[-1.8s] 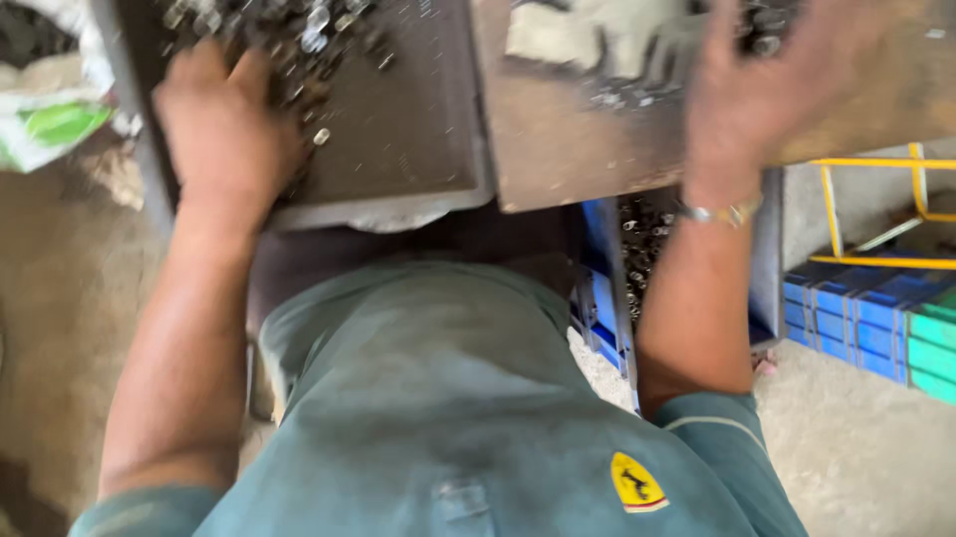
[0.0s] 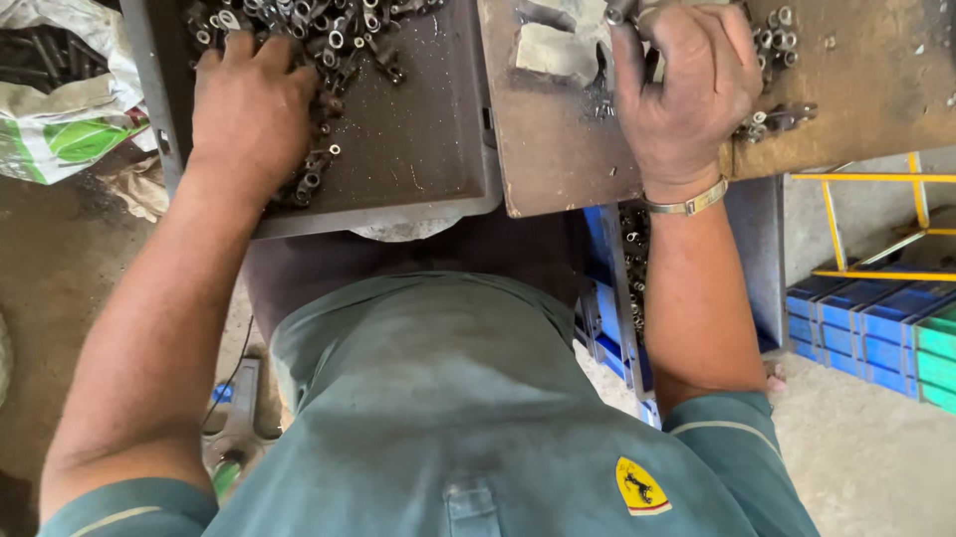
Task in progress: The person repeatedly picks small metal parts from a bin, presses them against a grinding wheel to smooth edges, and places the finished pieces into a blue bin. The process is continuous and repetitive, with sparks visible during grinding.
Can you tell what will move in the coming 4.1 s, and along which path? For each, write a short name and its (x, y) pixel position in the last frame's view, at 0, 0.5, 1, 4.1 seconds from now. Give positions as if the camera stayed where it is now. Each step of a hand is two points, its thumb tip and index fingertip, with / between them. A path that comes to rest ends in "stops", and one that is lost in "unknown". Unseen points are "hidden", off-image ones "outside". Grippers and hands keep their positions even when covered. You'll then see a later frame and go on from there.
left hand: (295, 87)/(298, 86) (284, 81)/(276, 56) (304, 110)/(291, 82) (386, 19)/(389, 18)

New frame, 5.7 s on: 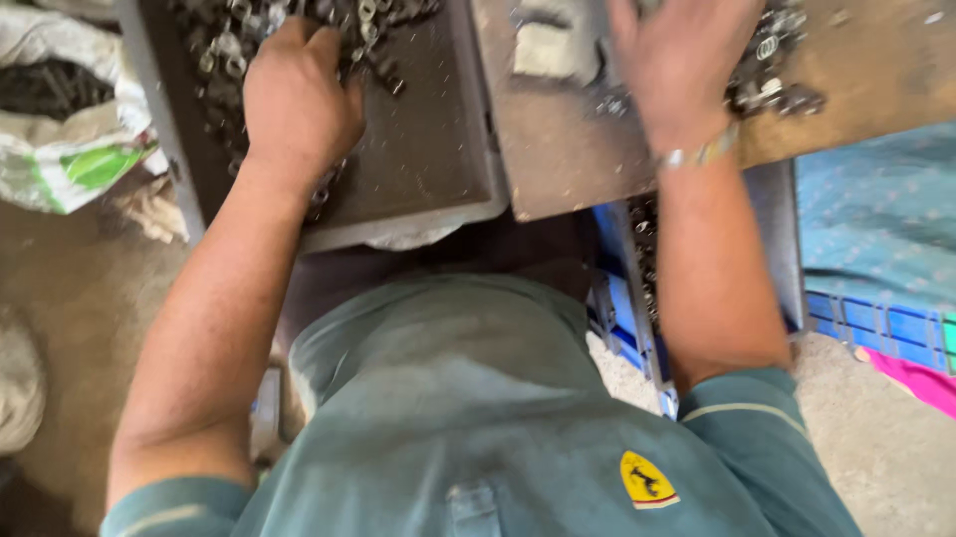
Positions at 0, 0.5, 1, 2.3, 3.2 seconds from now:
left hand: (345, 77)/(334, 53) (333, 85)/(298, 36) (300, 76)/(291, 65) (316, 106)/(299, 106) (346, 105)/(322, 98)

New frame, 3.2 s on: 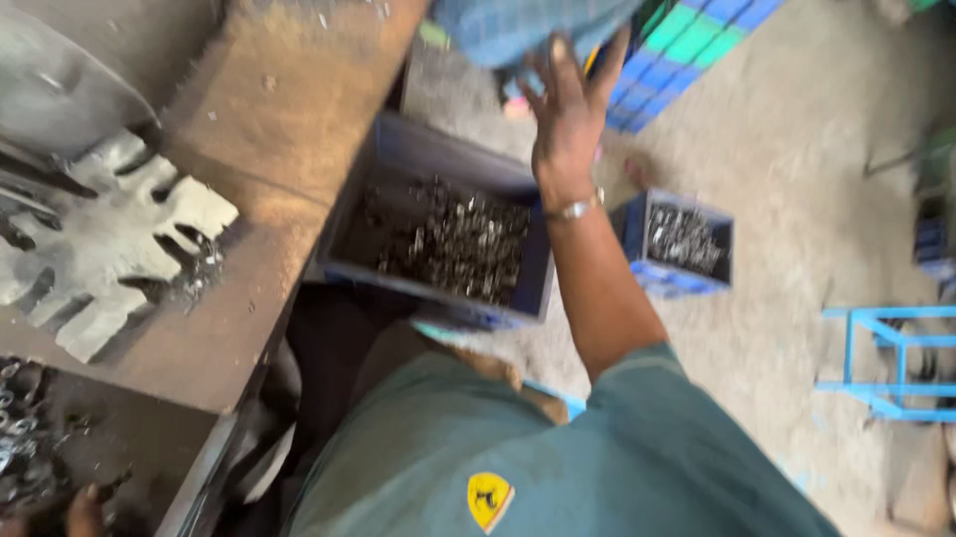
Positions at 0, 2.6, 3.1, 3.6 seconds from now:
small dark metal part: hidden (106, 174) (305, 203) (184, 285)
left hand: (84, 460)/(63, 478) (158, 400)/(124, 397) unknown
right hand: (563, 55)/(621, 32) (138, 207)/(126, 165) (291, 219)/(302, 203) (175, 296)/(173, 282)

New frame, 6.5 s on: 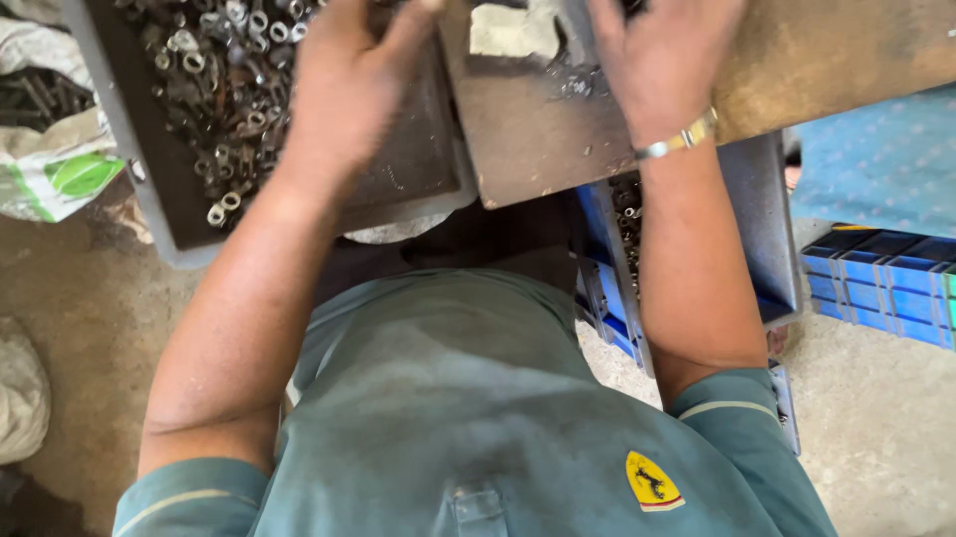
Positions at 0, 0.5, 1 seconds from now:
small metal ring-end part: hidden (339, 44) (370, 72)
left hand: (423, 4)/(413, 8) (364, 61)/(338, 17) (380, 77)/(381, 42)

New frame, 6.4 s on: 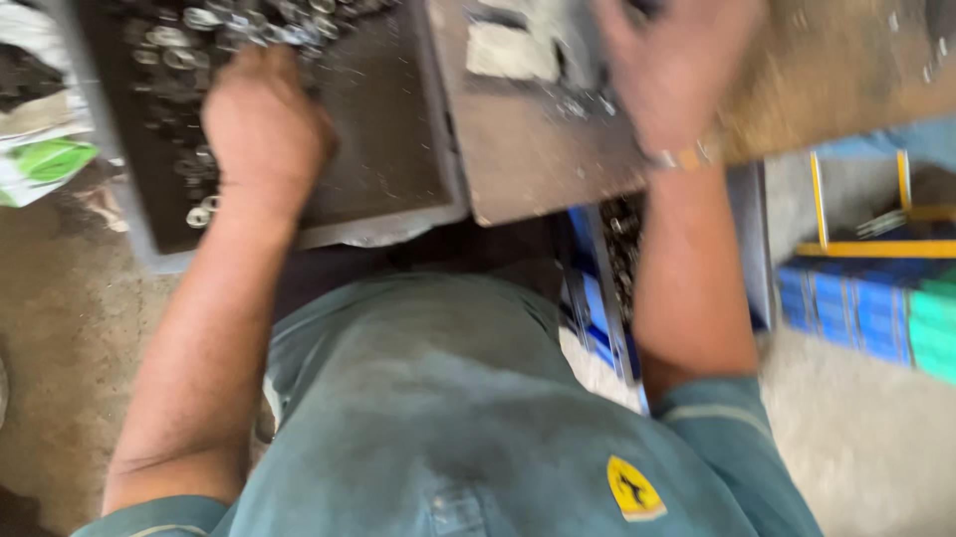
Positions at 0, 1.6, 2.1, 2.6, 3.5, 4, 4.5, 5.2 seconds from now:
small metal ring-end part: hidden (305, 65) (331, 98) hidden hidden hidden hidden hidden
left hand: (301, 105)/(284, 77) (331, 61)/(325, 44) (356, 105)/(335, 90) (379, 75)/(385, 62) (204, 31)/(175, 13) (176, 55)/(144, 14) (184, 57)/(175, 20) (310, 87)/(301, 47)

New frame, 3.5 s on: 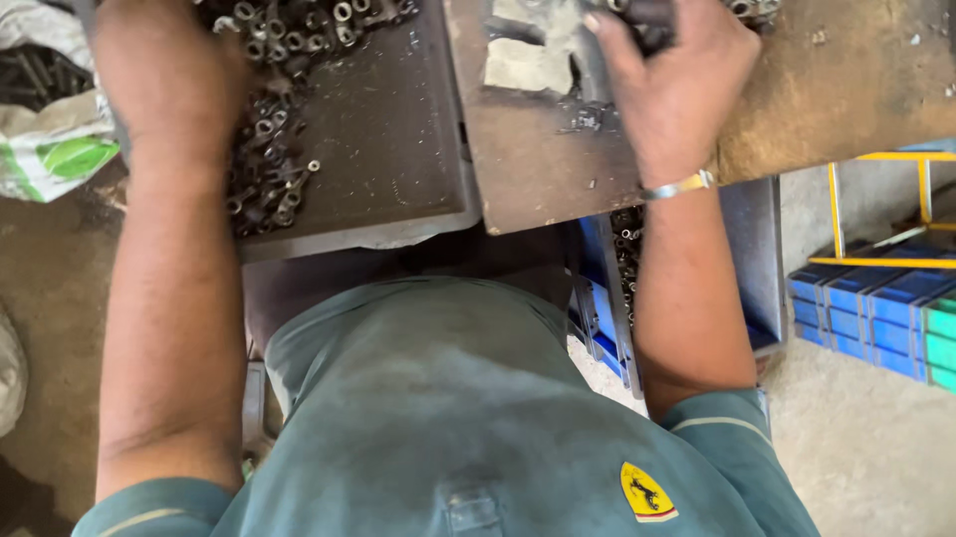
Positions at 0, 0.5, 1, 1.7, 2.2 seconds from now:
left hand: (228, 37)/(200, 21) (200, 59)/(171, 20) (207, 63)/(200, 27) (328, 93)/(320, 54) (287, 109)/(267, 89)

